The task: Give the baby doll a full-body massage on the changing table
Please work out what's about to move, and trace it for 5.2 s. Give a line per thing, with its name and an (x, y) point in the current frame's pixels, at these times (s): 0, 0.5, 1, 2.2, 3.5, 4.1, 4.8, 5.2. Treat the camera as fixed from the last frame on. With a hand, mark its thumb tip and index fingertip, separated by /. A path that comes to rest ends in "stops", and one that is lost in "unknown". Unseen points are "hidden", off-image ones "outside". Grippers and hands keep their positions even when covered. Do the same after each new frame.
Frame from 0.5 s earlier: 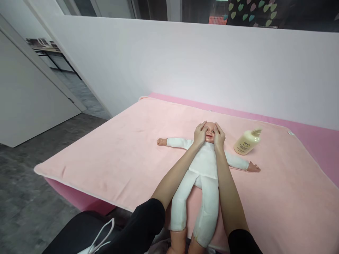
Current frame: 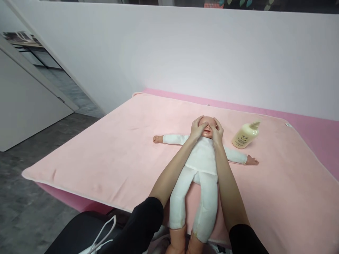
left hand: (207, 123)/(205, 116) (201, 123)/(205, 116) (202, 122)/(204, 117) (212, 135)/(209, 117) (206, 132)/(203, 115) (204, 133)/(204, 117) (208, 134)/(205, 117) (208, 134)/(205, 116)
right hand: (210, 123)/(213, 118) (216, 123)/(213, 119) (214, 122)/(212, 119) (211, 133)/(216, 119) (210, 131)/(214, 118) (207, 130)/(214, 117) (208, 133)/(214, 118) (210, 132)/(213, 118)

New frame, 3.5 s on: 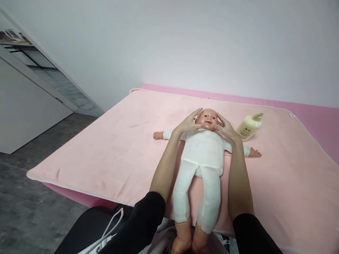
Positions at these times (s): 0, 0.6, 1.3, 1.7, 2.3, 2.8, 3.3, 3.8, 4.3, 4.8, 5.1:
left hand: (206, 126)/(203, 108) (205, 127)/(204, 110) (209, 127)/(205, 110) (209, 127)/(205, 109) (207, 125)/(205, 108) (210, 127)/(205, 109) (203, 126)/(205, 112) (199, 120)/(201, 111) (197, 109)/(203, 99) (248, 152)/(248, 152) (207, 136)/(209, 137)
right hand: (211, 124)/(215, 111) (208, 124)/(214, 109) (209, 126)/(214, 111) (211, 125)/(214, 111) (210, 124)/(213, 110) (208, 125)/(214, 110) (210, 125)/(215, 112) (217, 122)/(216, 116) (266, 147)/(260, 140) outside (270, 211)/(265, 202)

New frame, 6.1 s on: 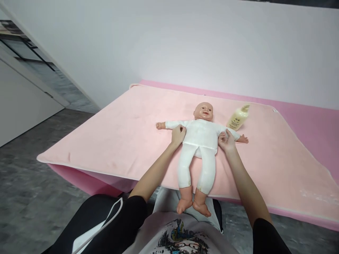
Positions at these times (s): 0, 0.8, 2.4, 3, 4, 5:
left hand: (185, 128)/(185, 131) (183, 130)/(181, 121) (245, 100)/(243, 100) unknown
right hand: (225, 130)/(225, 132) (224, 132)/(225, 134) (244, 113)/(244, 100) (242, 123)/(235, 118) (195, 139)/(196, 128) (198, 144)/(190, 142)

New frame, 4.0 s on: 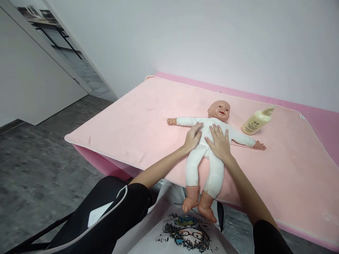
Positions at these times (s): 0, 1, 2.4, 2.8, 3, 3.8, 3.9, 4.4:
left hand: (201, 132)/(205, 124) (199, 128)/(205, 123) (200, 128)/(204, 122) (204, 134)/(209, 133) (213, 145)/(219, 145) (198, 129)/(202, 121) (197, 130)/(202, 122) (213, 141)/(219, 139)
right hand: (206, 138)/(208, 127) (209, 144)/(201, 141) (207, 142)/(200, 140) (212, 134)/(213, 126) (222, 130)/(224, 124) (204, 145)/(197, 144) (204, 143)/(198, 139) (221, 133)/(226, 126)

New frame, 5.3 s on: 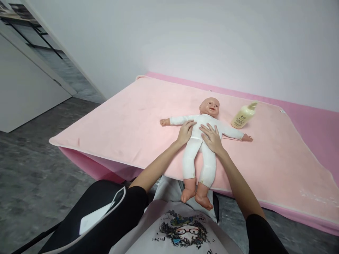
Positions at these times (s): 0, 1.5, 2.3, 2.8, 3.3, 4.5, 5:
left hand: (191, 126)/(197, 123) (186, 122)/(185, 116) (169, 115)/(165, 121) (174, 111)/(173, 106) (193, 121)/(191, 109) (186, 116)/(178, 106) (191, 122)/(196, 114)
right hand: (202, 134)/(198, 128) (220, 128)/(223, 125) (246, 132)/(248, 134) (243, 124)/(247, 123) (222, 129)/(228, 116) (232, 128)/(240, 121) (223, 130)/(223, 118)

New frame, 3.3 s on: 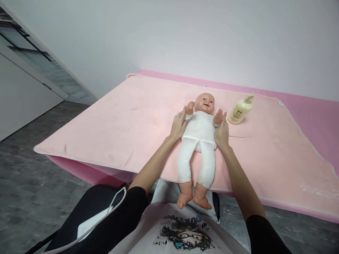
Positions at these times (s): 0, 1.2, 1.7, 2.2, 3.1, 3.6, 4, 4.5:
left hand: (187, 119)/(185, 107) (180, 115)/(171, 105) (186, 121)/(190, 111) (181, 116)/(174, 106) (181, 116)/(172, 106) (186, 122)/(190, 112) (179, 116)/(172, 106) (186, 122)/(190, 112)
right hand: (219, 126)/(224, 112) (228, 124)/(237, 117) (219, 127)/(219, 115) (223, 128)/(226, 115) (225, 128)/(235, 117) (219, 131)/(214, 120) (228, 127)/(242, 119) (219, 131)/(213, 120)

